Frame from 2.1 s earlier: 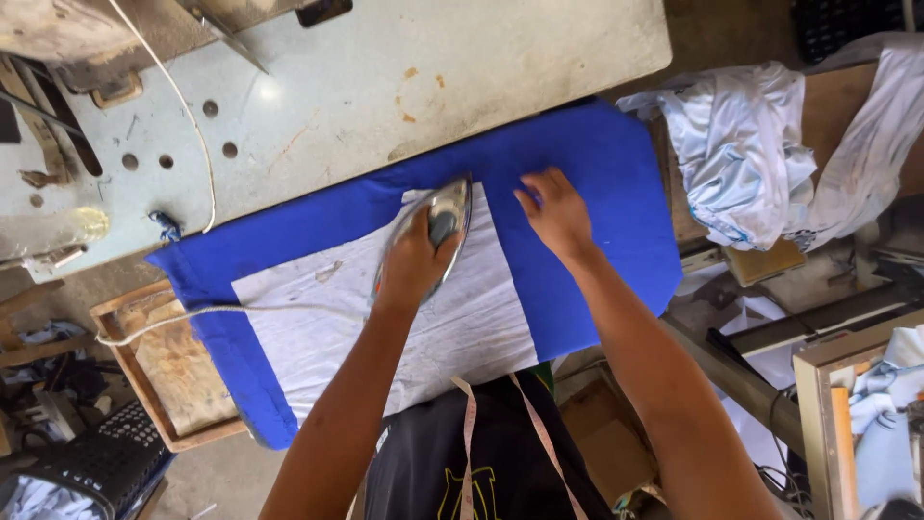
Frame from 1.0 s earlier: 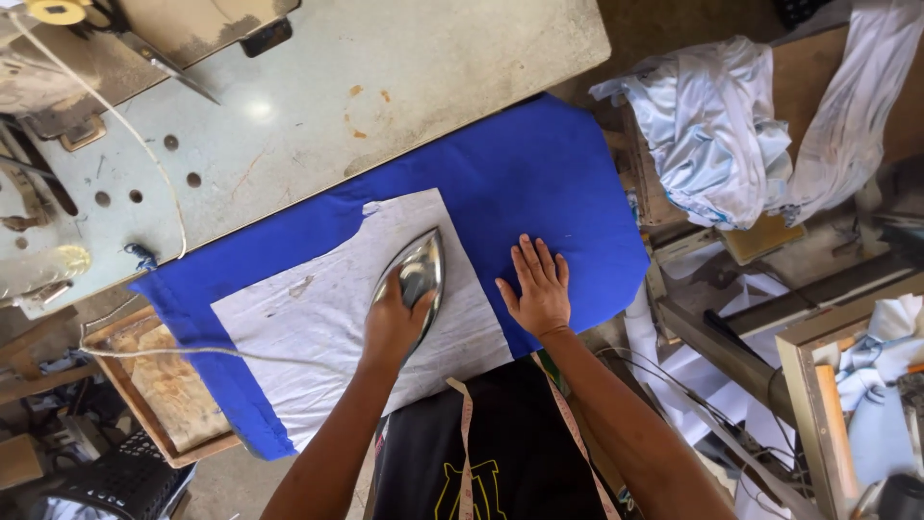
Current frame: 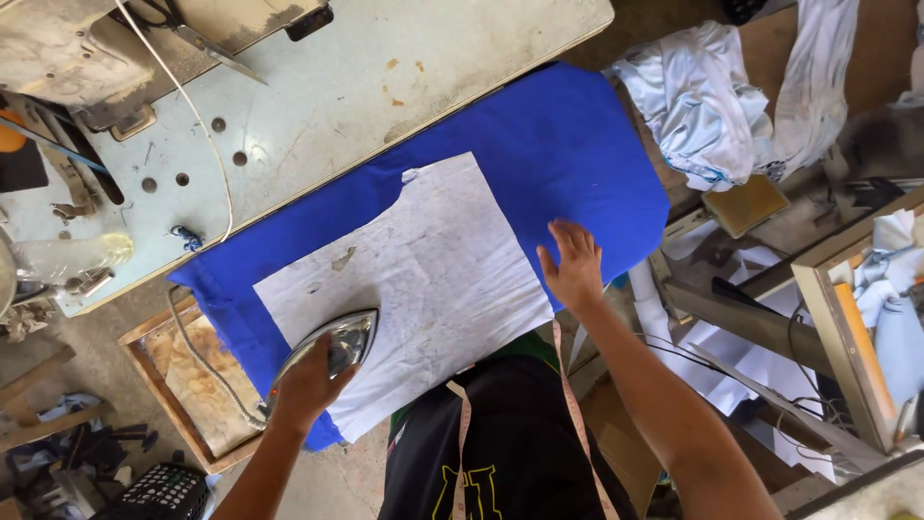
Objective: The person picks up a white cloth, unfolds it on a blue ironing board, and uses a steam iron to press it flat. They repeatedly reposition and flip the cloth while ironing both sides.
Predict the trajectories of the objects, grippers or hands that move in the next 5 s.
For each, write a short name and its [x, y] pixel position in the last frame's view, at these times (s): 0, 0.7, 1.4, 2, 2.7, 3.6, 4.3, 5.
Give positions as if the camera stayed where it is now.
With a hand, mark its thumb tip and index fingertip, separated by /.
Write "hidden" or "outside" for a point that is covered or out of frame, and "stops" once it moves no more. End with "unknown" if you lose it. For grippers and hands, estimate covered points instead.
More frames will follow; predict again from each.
metal steam iron: [323, 364] [464, 274] [416, 331] [412, 336] [387, 340] [334, 317] [435, 188] [276, 341]
left hand: [358, 370]/[331, 336] [514, 283]/[489, 253] [457, 341]/[434, 307] [458, 350]/[435, 313] [435, 348]/[410, 316] [377, 311]/[346, 289] [480, 174]/[451, 161] [277, 312]/[245, 320]
right hand: [539, 248]/[548, 225] [540, 302]/[548, 298] [535, 303]/[549, 297] [538, 301]/[553, 296] [537, 290]/[546, 279] [470, 271]/[483, 227] [473, 259]/[481, 214] [474, 261]/[482, 213]

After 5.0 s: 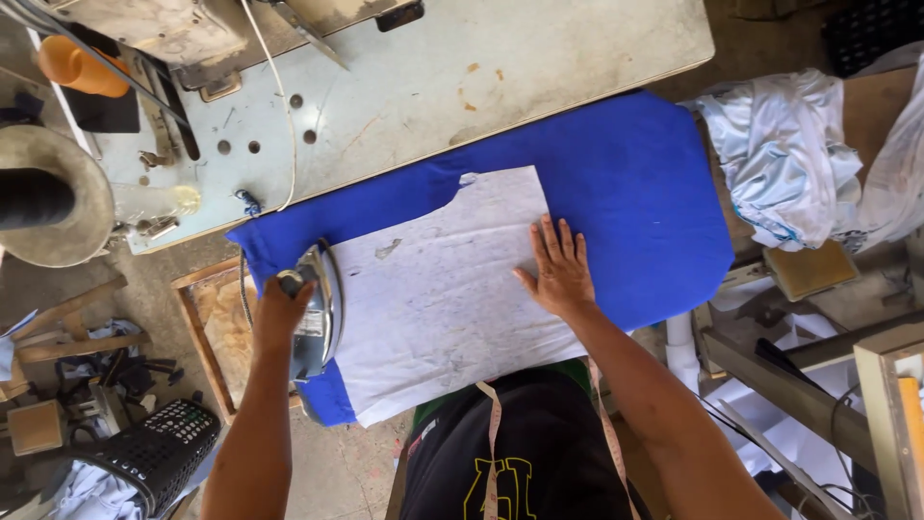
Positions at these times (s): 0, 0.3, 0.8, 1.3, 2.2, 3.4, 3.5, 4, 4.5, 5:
metal steam iron: [310, 311] [285, 326] [434, 285] [488, 280] [370, 373] [535, 332] [523, 339] [341, 412] [504, 342] [392, 359]
left hand: [317, 283]/[286, 285] [298, 299]/[269, 304] [471, 295]/[444, 269] [530, 294]/[507, 264] [400, 391]/[387, 352] [579, 351]/[564, 320] [567, 355]/[553, 326] [371, 425]/[355, 388] [557, 352]/[539, 322] [429, 359]/[401, 332]
right hand: [514, 270]/[532, 224] [514, 269]/[530, 223] [526, 262]/[541, 221] [618, 294]/[633, 271] [569, 374]/[576, 358] [576, 372]/[579, 369] [575, 369]/[579, 366] [581, 370]/[583, 370] [599, 342]/[611, 323] [525, 312]/[557, 277]

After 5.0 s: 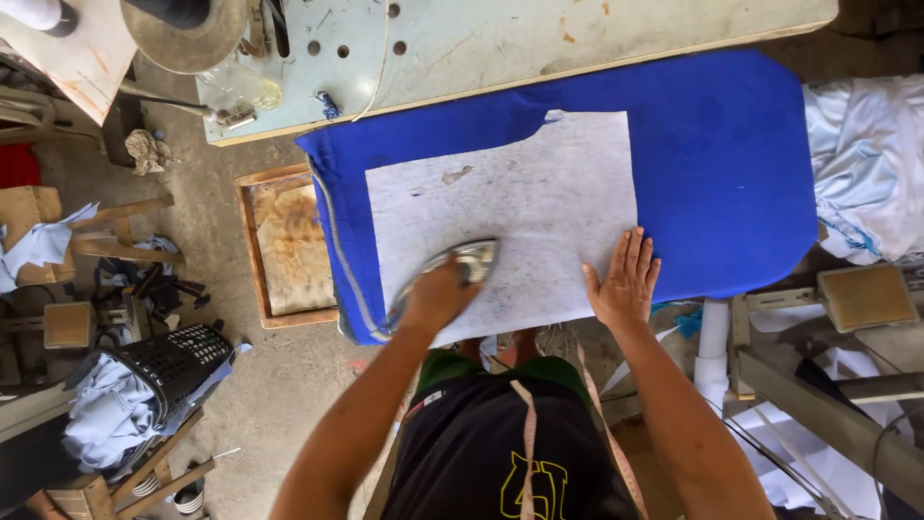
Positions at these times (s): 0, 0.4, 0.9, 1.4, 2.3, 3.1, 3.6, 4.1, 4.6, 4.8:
metal steam iron: [443, 285] [381, 289] [530, 228] [551, 158] [385, 242] [381, 246] [428, 230] [292, 281] [300, 291] [291, 282]
white cloth panel: [505, 228] [505, 228] [505, 228] [505, 228] [505, 228] [505, 228] [505, 228] [505, 228] [502, 241] [485, 239]
left hand: [482, 290]/[455, 261] [414, 290]/[392, 263] [589, 229]/[570, 205] [613, 138]/[587, 118] [423, 226]/[397, 212] [416, 236]/[385, 211] [455, 208]/[422, 195] [282, 243]/[264, 257] [286, 252]/[262, 263] [285, 230]/[235, 206]
right hand: [585, 263]/[625, 231] [580, 266]/[625, 232] [575, 264]/[616, 228] [577, 255]/[610, 213] [579, 257]/[611, 216] [571, 216]/[596, 177] [555, 225]/[580, 180] [606, 220]/[639, 185] [629, 230]/[639, 226] [611, 231]/[619, 234]

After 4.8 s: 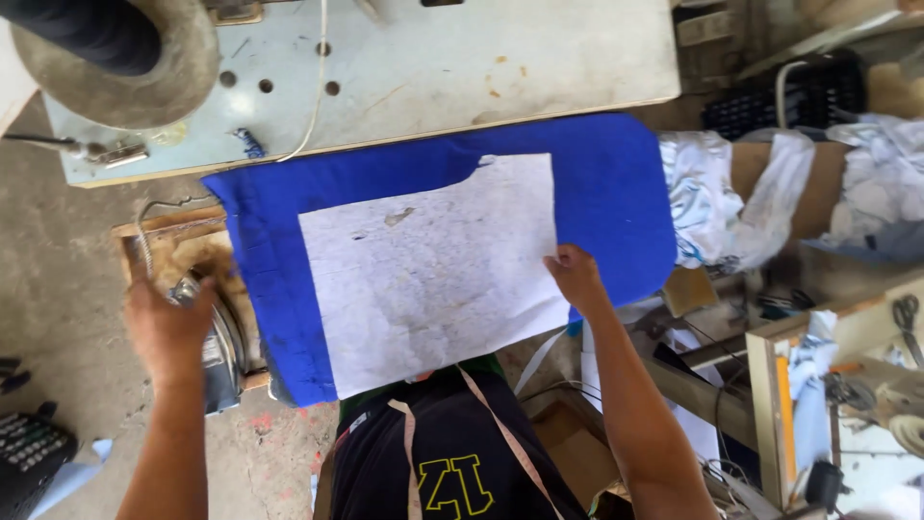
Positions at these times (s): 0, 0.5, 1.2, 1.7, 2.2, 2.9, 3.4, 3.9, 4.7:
white cloth panel: [437, 274] [445, 312] [556, 434] [497, 297] [432, 295] [450, 278] [449, 269] stops
left hand: [209, 284]/[138, 261] [557, 293]/[555, 294] outside [403, 392]/[396, 385] [366, 398]/[363, 396] [312, 292]/[305, 279] [315, 213]/[308, 213] [436, 275]/[434, 243] [353, 192]/[333, 167]
right hand: [547, 258]/[551, 260] [563, 334]/[564, 326] [697, 330]/[692, 330] [411, 179]/[390, 161] [584, 266]/[590, 260] [552, 211]/[562, 198] [554, 204]/[561, 200] [460, 280]/[463, 237] [461, 280]/[467, 233]

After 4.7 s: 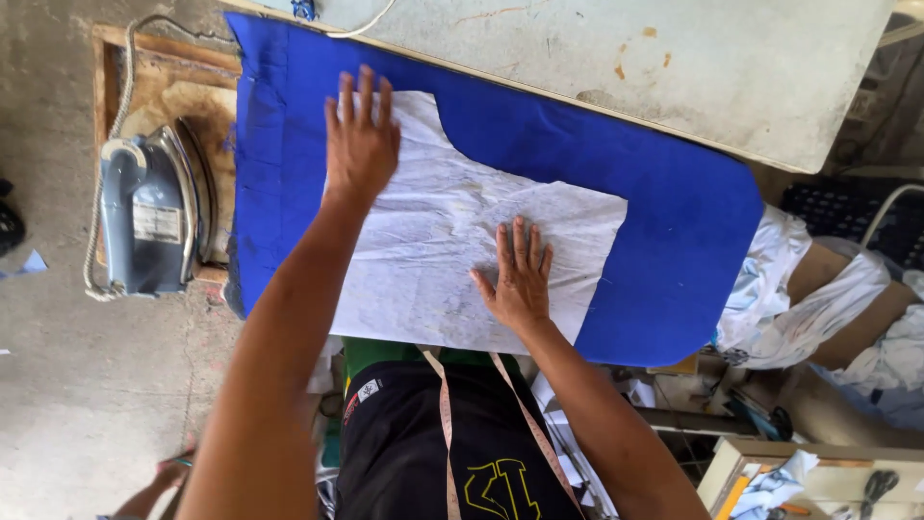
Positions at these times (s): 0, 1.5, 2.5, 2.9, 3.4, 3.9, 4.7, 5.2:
metal steam iron: [150, 211] [340, 274] [349, 208] [307, 141] [325, 235] [346, 175] [328, 180] [317, 195]
left hand: [397, 119]/[386, 78] [386, 301]/[369, 250] [385, 200]/[356, 162] [333, 112]/[298, 90] [363, 238]/[333, 198] [380, 161]/[349, 127] [361, 167]/[332, 130] [350, 183]/[318, 149]

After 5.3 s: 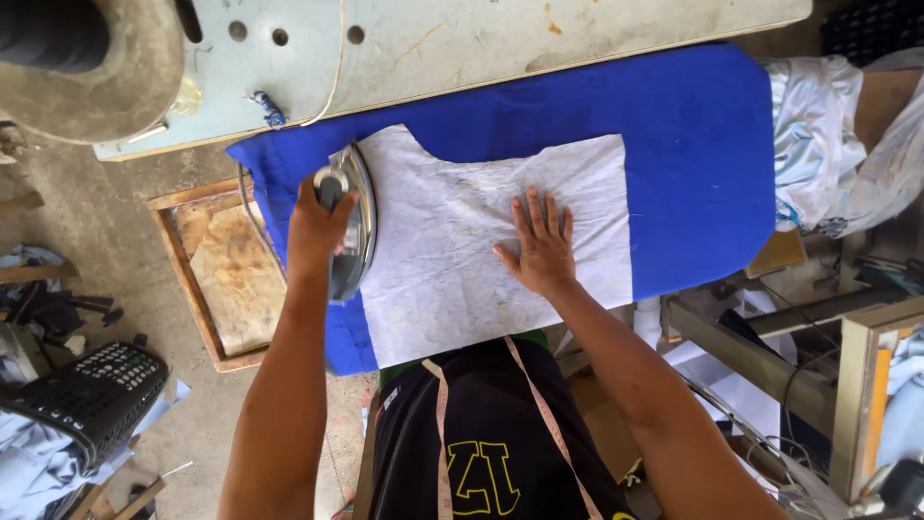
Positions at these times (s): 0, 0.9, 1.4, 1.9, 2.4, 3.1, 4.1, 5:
metal steam iron: [346, 221] [386, 225] [410, 206] [450, 196] [445, 228] [468, 213] [475, 208] [361, 249]
left hand: [355, 196]/[326, 182] [403, 221]/[377, 187] [433, 199]/[406, 166] [475, 192]/[448, 158] [476, 245]/[458, 205] [502, 227]/[486, 187] [512, 232]/[500, 188] [378, 246]/[347, 215]
right hand: [494, 248]/[513, 199] [550, 207]/[574, 158] [548, 208]/[573, 159] [549, 208]/[573, 159] [549, 208]/[572, 159] [549, 209]/[574, 161] [585, 194]/[605, 147] [594, 195]/[616, 147]

